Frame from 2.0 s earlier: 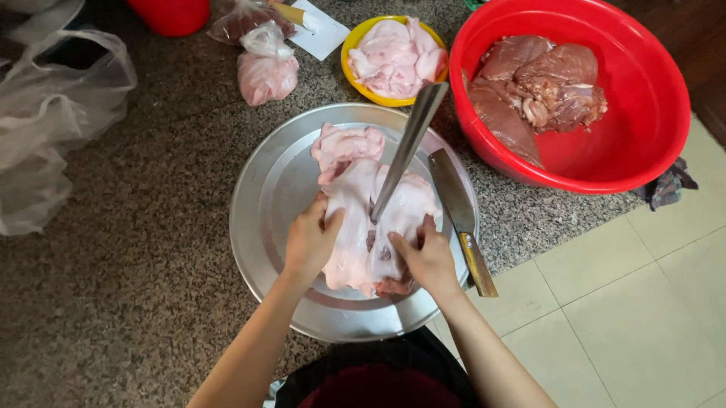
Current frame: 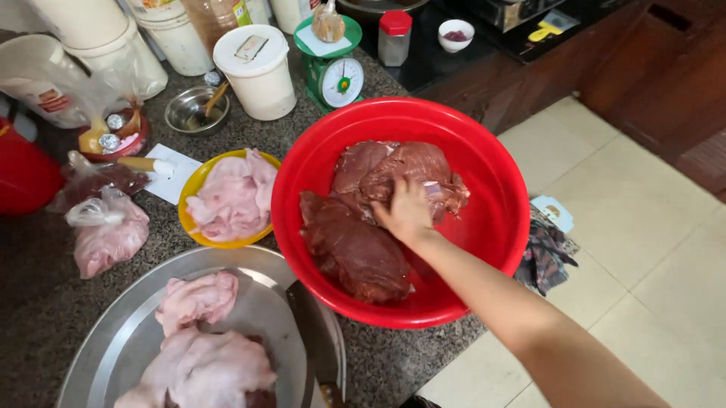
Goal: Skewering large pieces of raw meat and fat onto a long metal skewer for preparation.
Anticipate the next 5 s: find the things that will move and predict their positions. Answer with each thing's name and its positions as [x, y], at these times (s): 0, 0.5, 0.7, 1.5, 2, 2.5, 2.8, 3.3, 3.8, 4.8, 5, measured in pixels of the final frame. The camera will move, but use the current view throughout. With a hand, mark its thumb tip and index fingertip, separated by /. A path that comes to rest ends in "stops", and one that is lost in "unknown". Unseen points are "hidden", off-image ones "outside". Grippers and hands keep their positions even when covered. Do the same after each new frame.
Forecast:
long slab of red meat: [424, 177] [416, 171] [435, 161] outside outside outside outside outside outside outside outside
wooden-handled knife: [315, 346] [315, 346] [315, 346] [315, 346] [315, 346] [315, 346] [315, 346] [322, 359] [298, 363] outside outside
right hand: [374, 207]/[396, 182] [406, 175]/[408, 174] [436, 136]/[442, 134] [309, 303]/[293, 272] outside/[104, 404] outside outside outside/[321, 388] outside outside outside

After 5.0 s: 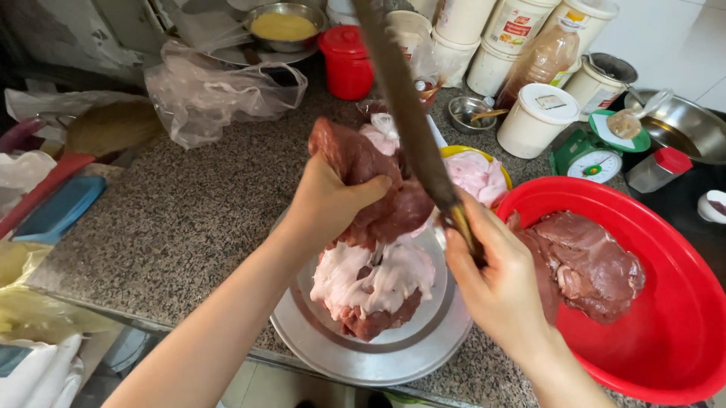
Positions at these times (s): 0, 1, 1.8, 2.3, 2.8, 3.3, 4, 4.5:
long slab of red meat: [372, 187] [386, 213] [377, 270] [369, 257] [365, 252] [369, 251] [370, 253] [373, 258]
wooden-handled knife: [420, 142] [459, 306] stops
left hand: [387, 181]/[387, 176] [401, 202]/[406, 200] [367, 244]/[357, 245] [332, 273]/[322, 261] [357, 280]/[365, 263] [358, 272]/[350, 282] [373, 295]/[374, 272] [358, 314]/[368, 292]
right hand: [454, 234]/[448, 192] [430, 239]/[440, 212] [391, 231]/[393, 229] [418, 239]/[417, 230] [409, 270]/[394, 248] [403, 275]/[399, 244] [392, 289]/[383, 264] [391, 305]/[387, 284]

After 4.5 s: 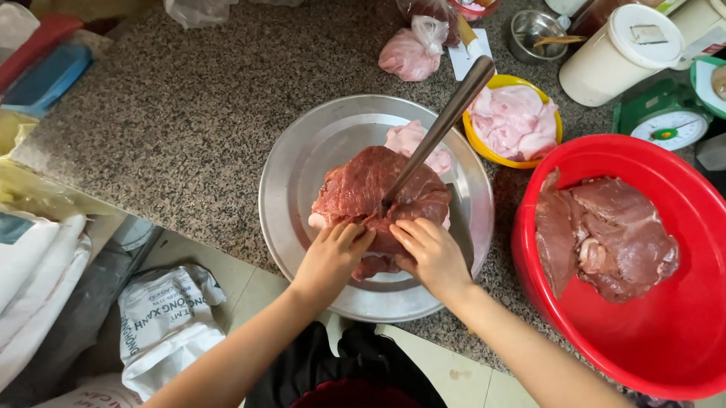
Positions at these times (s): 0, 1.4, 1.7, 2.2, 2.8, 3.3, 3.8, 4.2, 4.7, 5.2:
long slab of red meat: [382, 195] [385, 201] [386, 210] stops
rounded slab of dark red meat: [622, 232] [622, 232] [622, 232] [622, 232] [616, 233] [633, 234] [671, 242] [612, 250] [574, 98] [476, 120]
left hand: [355, 256]/[370, 236] [376, 219]/[378, 182] [284, 234]/[297, 218] [389, 254]/[403, 250] [452, 257]/[469, 258] [491, 273]/[511, 271] [551, 281]/[547, 273] [575, 264]/[576, 250] [631, 48]/[557, 127] [556, 64]/[508, 91]
right hand: [393, 253]/[393, 230] [399, 210]/[403, 186] [531, 316]/[522, 299] [624, 305]/[621, 294] [652, 231]/[671, 218] [654, 213]/[662, 221] [699, 206]/[679, 240] [664, 198]/[641, 204] outside [565, 17]/[518, 54]

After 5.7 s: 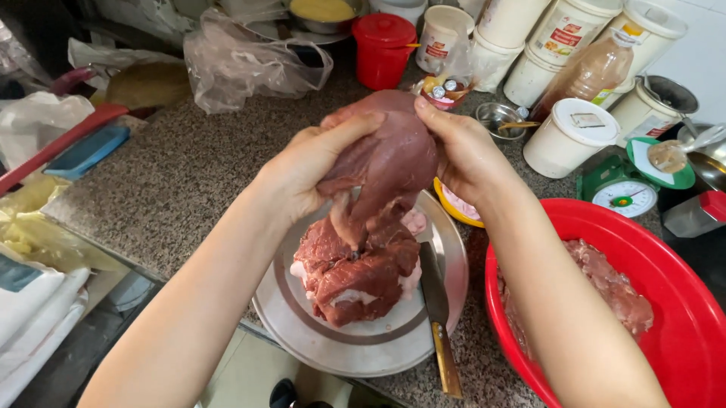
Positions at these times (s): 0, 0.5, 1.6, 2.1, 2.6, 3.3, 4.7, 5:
rounded slab of dark red meat: [383, 159] [378, 150] [364, 150] [356, 167] [369, 184] [381, 203] [374, 263] [370, 272]
wooden-handled knife: [438, 317] [436, 303] [434, 185] [393, 144] [467, 255] [443, 324] stops
left hand: [378, 121]/[368, 140] [385, 123]/[379, 133] [368, 142]/[335, 153] [355, 142]/[359, 144] [379, 138]/[388, 167] [382, 153]/[387, 171] [330, 254]/[316, 232] [296, 270]/[295, 259]
right hand: [415, 102]/[405, 115] [427, 344]/[444, 320] [483, 293]/[494, 220] [446, 249]/[450, 184] [464, 316]/[477, 286] [423, 209]/[399, 208] [391, 266]/[392, 262] [395, 294]/[395, 288]

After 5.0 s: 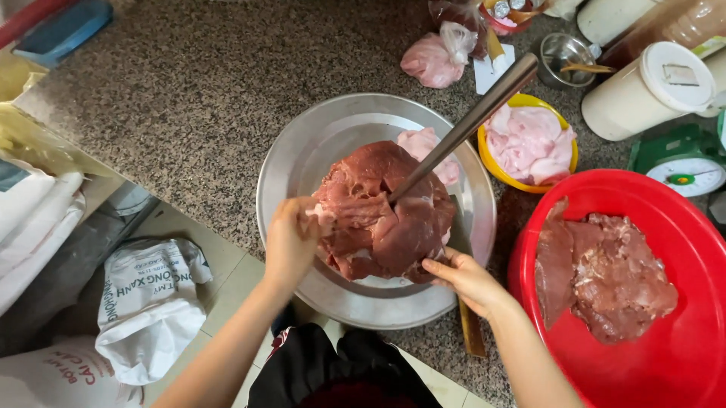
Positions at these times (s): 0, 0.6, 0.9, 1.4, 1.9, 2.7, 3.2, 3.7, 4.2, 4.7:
small lump of pink fat: [429, 153] [429, 153] [429, 153] [429, 153] [429, 153] [429, 153] [421, 157] [421, 152] [536, 169] [476, 295]
left hand: [314, 222]/[314, 209] [399, 262]/[387, 279] [367, 271]/[357, 283] [390, 238]/[392, 206] [388, 222]/[384, 186] [266, 193]/[273, 171] [260, 210]/[266, 196] [252, 266]/[253, 246] [418, 234]/[441, 227] [419, 296]/[447, 274]
right hand: [421, 261]/[419, 251] [416, 251]/[408, 250] [430, 258]/[443, 253] [399, 230]/[403, 201] [392, 212]/[403, 173] [497, 215]/[505, 193] [445, 156]/[443, 154] [454, 127]/[442, 134] [565, 145]/[545, 155] [470, 249]/[464, 250]

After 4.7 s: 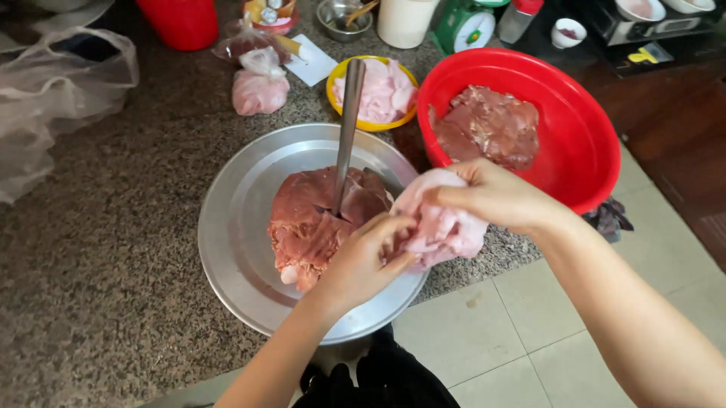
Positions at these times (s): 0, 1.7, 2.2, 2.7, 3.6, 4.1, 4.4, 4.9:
small lump of pink fat: [440, 219] [293, 165] [293, 165] [293, 165] [293, 165] [293, 165] hidden hidden
floppy sheet of pale pink fat: [377, 91] [376, 69] [427, 65] [399, 183] [353, 101] [327, 113] [331, 135] [324, 108]
right hand: [414, 197]/[411, 201] [368, 55]/[369, 52] [443, 21]/[411, 31] [430, 158]/[414, 170] [383, 25]/[408, 59] [346, 13]/[308, 76] [405, 167]/[403, 184] [448, 251]/[447, 228]

